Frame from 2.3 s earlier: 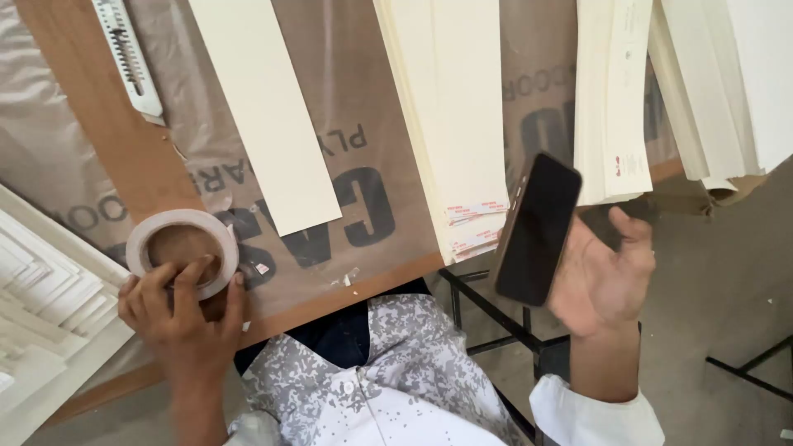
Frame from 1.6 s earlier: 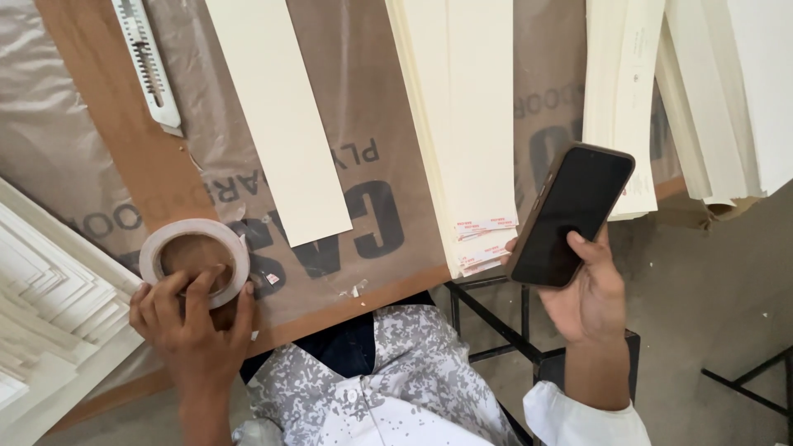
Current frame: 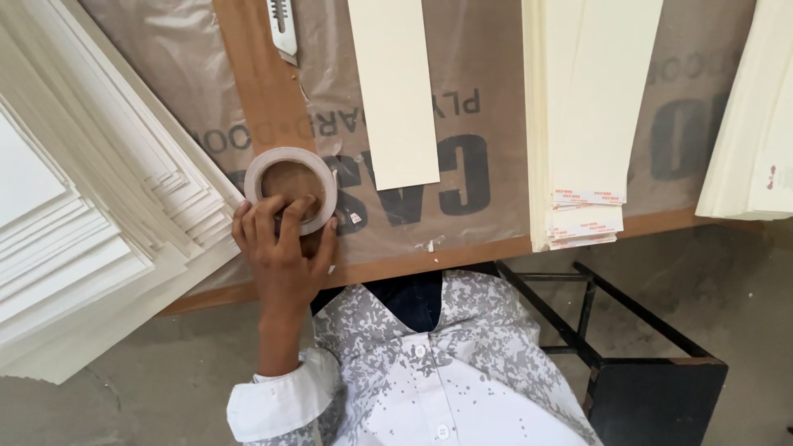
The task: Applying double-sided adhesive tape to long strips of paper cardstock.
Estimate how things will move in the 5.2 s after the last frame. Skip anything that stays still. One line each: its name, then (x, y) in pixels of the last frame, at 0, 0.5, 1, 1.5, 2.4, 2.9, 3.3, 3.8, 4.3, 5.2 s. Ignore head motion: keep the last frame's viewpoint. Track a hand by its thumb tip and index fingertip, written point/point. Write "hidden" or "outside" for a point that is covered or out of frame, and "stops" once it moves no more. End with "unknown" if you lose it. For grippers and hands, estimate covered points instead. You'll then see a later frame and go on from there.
black smartphone: hidden hidden hidden outside (777, 213) outside outside outside outside (686, 240)
left hand: (331, 222)/(307, 203) (333, 224)/(308, 203) (329, 230)/(304, 211) (333, 232)/(307, 215) (329, 237)/(305, 219) (328, 238)/(302, 219) (329, 237)/(304, 218) (330, 237)/(304, 219) (329, 235)/(305, 218) (329, 228)/(302, 212)

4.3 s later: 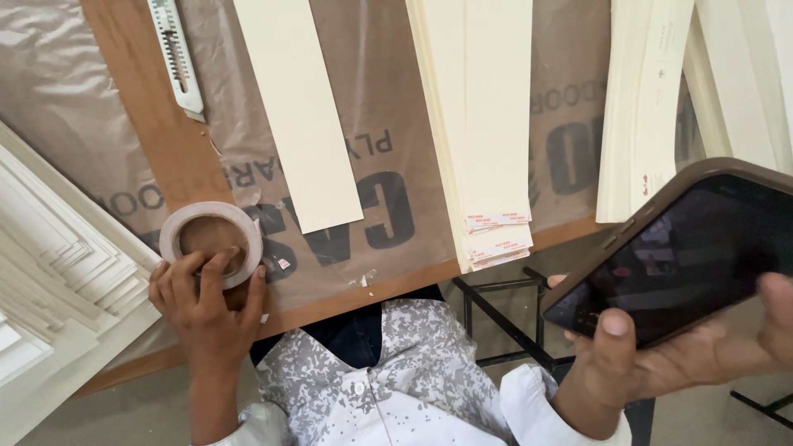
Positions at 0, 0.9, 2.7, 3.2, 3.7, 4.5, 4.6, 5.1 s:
black smartphone: (682, 258) (591, 232) hidden hidden hidden (608, 255) (614, 255) (615, 253)
right hand: (616, 297)/(770, 263) (633, 210)/(590, 202) unknown

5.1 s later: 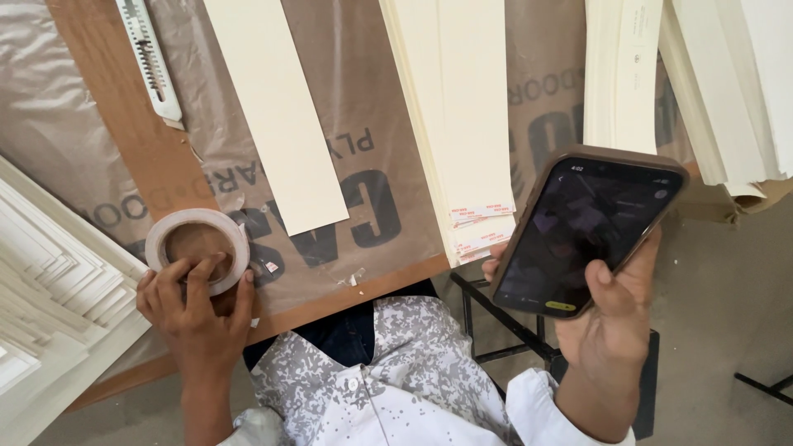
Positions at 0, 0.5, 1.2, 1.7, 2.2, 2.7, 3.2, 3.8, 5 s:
black smartphone: (587, 233) (572, 217) (575, 158) (575, 135) (543, 138) (520, 140) stops
roll of double-sided tape: (197, 253) (197, 253) (197, 253) (197, 253) (188, 260) (240, 269) (267, 271) (219, 270) (201, 229)
left hand: (249, 275)/(218, 263) (248, 274)/(215, 263) (245, 281)/(216, 267) (247, 283)/(219, 268) (238, 289)/(220, 281) (274, 313)/(264, 301) (296, 318)/(292, 304) (276, 287)/(259, 269) (265, 234)/(244, 249)
right hand: (593, 264)/(608, 193) (593, 228)/(591, 167) (650, 149)/(600, 122) (647, 123)/(606, 104) (602, 114)/(571, 112) (376, 261)/(377, 245) (331, 272)/(329, 246) (354, 254)/(358, 258) (339, 213)/(347, 213)

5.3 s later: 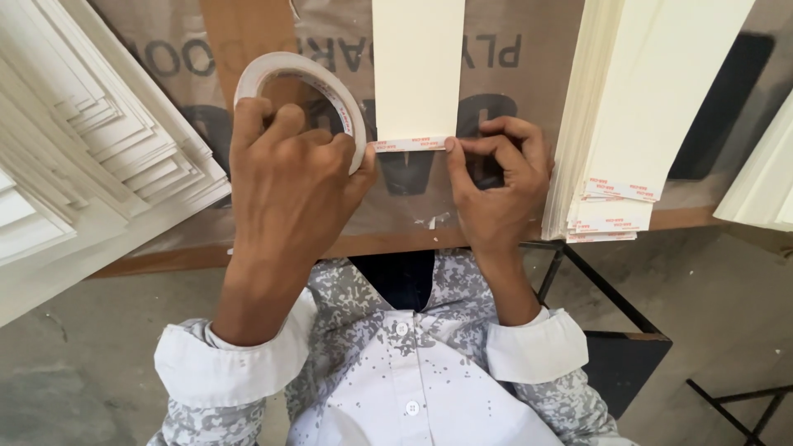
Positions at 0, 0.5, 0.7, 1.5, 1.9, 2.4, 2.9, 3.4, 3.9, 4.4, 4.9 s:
roll of double-sided tape: (300, 114) (300, 114) (304, 112) (301, 146) (306, 209) (289, 177) (293, 173) (294, 170) (291, 167) (297, 181) (302, 183)
long cream cardstock strip: (418, 41) (418, 41) (418, 41) (418, 41) (418, 41) outside outside outside outside outside outside
left hand: (369, 146)/(335, 160) (369, 147)/(334, 159) (365, 140)/(337, 157) (365, 170)/(341, 190) (356, 227)/(326, 246) (350, 191)/(321, 213) (357, 191)/(327, 204) (358, 191)/(328, 199) (355, 188)/(326, 195) (355, 203)/(329, 206) (349, 204)/(328, 206)
right hand: (450, 143)/(463, 146) (446, 142)/(471, 146) (447, 156)/(440, 137) (403, 192)/(384, 143) (421, 168)/(438, 119) (397, 140)/(481, 94) (470, 130)/(508, 94) (430, 130)/(523, 84) (658, 115)/(674, 98) (655, 190)/(676, 168) (607, 210)/(635, 196)

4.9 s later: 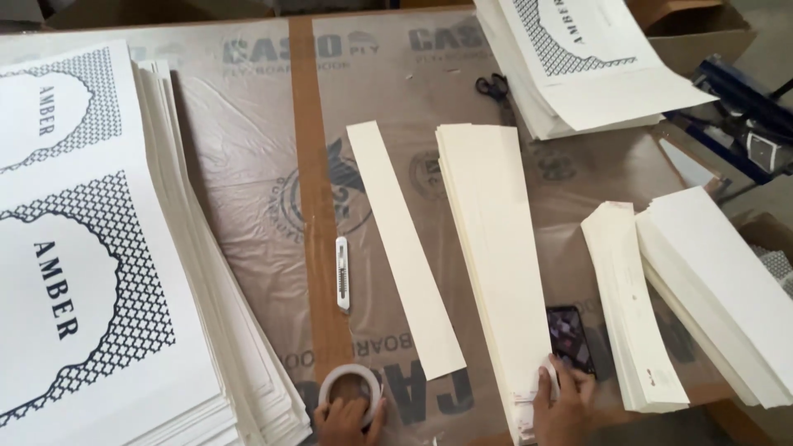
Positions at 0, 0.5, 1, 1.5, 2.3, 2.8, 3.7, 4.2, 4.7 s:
roll of double-sided tape: (349, 395) (353, 403) (357, 406) (354, 394) (349, 377) (351, 377) (360, 372) (352, 330) (354, 330)
long cream cardstock strip: (508, 254) (509, 289) stops
long cream cardstock strip: (401, 245) (401, 251) (396, 252) (389, 226) (396, 265) (394, 262) (399, 290) stops
left hand: (380, 406)/(367, 410) (385, 412)/(371, 423) (389, 414)/(375, 429) (390, 406)/(374, 415) (370, 404)/(366, 397) (372, 404)/(366, 395) (384, 396)/(375, 383) (384, 344)/(370, 343) (384, 345)/(369, 348)
right hand: (542, 371)/(553, 357) (415, 365)/(459, 335) (407, 366)/(446, 339) (399, 340)/(441, 326) (422, 362)/(440, 326) (414, 343)/(434, 323) (418, 373)/(419, 369) (434, 333)/(440, 331) (432, 334)/(438, 330)

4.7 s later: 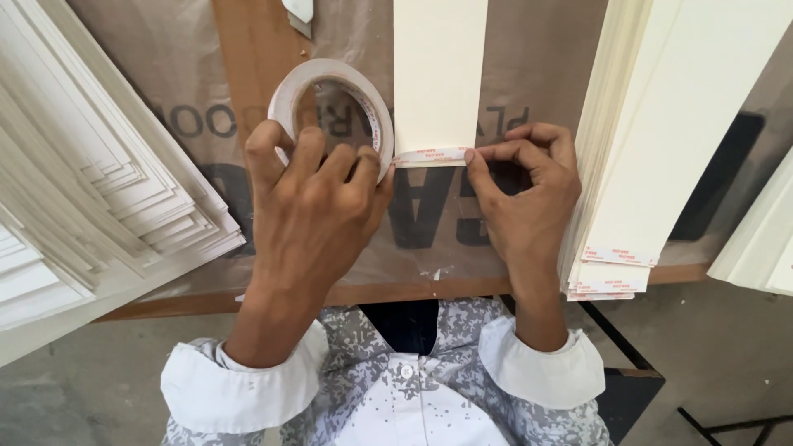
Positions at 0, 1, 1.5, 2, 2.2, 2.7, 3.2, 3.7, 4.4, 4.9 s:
roll of double-sided tape: (331, 123) (335, 118) (345, 97) (329, 152) (282, 207) (265, 160) (271, 163) (273, 161) (275, 157) (269, 161)
long cream cardstock strip: (439, 56) (439, 56) (439, 56) (439, 56) (439, 56) (432, 36) outside outside (716, 45) (716, 45)
left hand: (387, 164)/(358, 164) (401, 164)/(370, 184) (391, 161)/(398, 166) (393, 177)/(368, 178) (353, 221)/(322, 208) (331, 174)/(304, 163) (339, 178)/(307, 168) (341, 181)/(310, 169) (341, 178)/(310, 172) (334, 181)/(304, 173)
right hand: (472, 156)/(483, 151) (459, 174)/(459, 143) (438, 192)/(425, 164) (419, 192)/(408, 140) (416, 191)/(408, 137) (403, 147)/(493, 116) (493, 122)/(510, 117) (662, 227)/(666, 224) (422, 169)/(519, 126) (375, 178)/(460, 156)

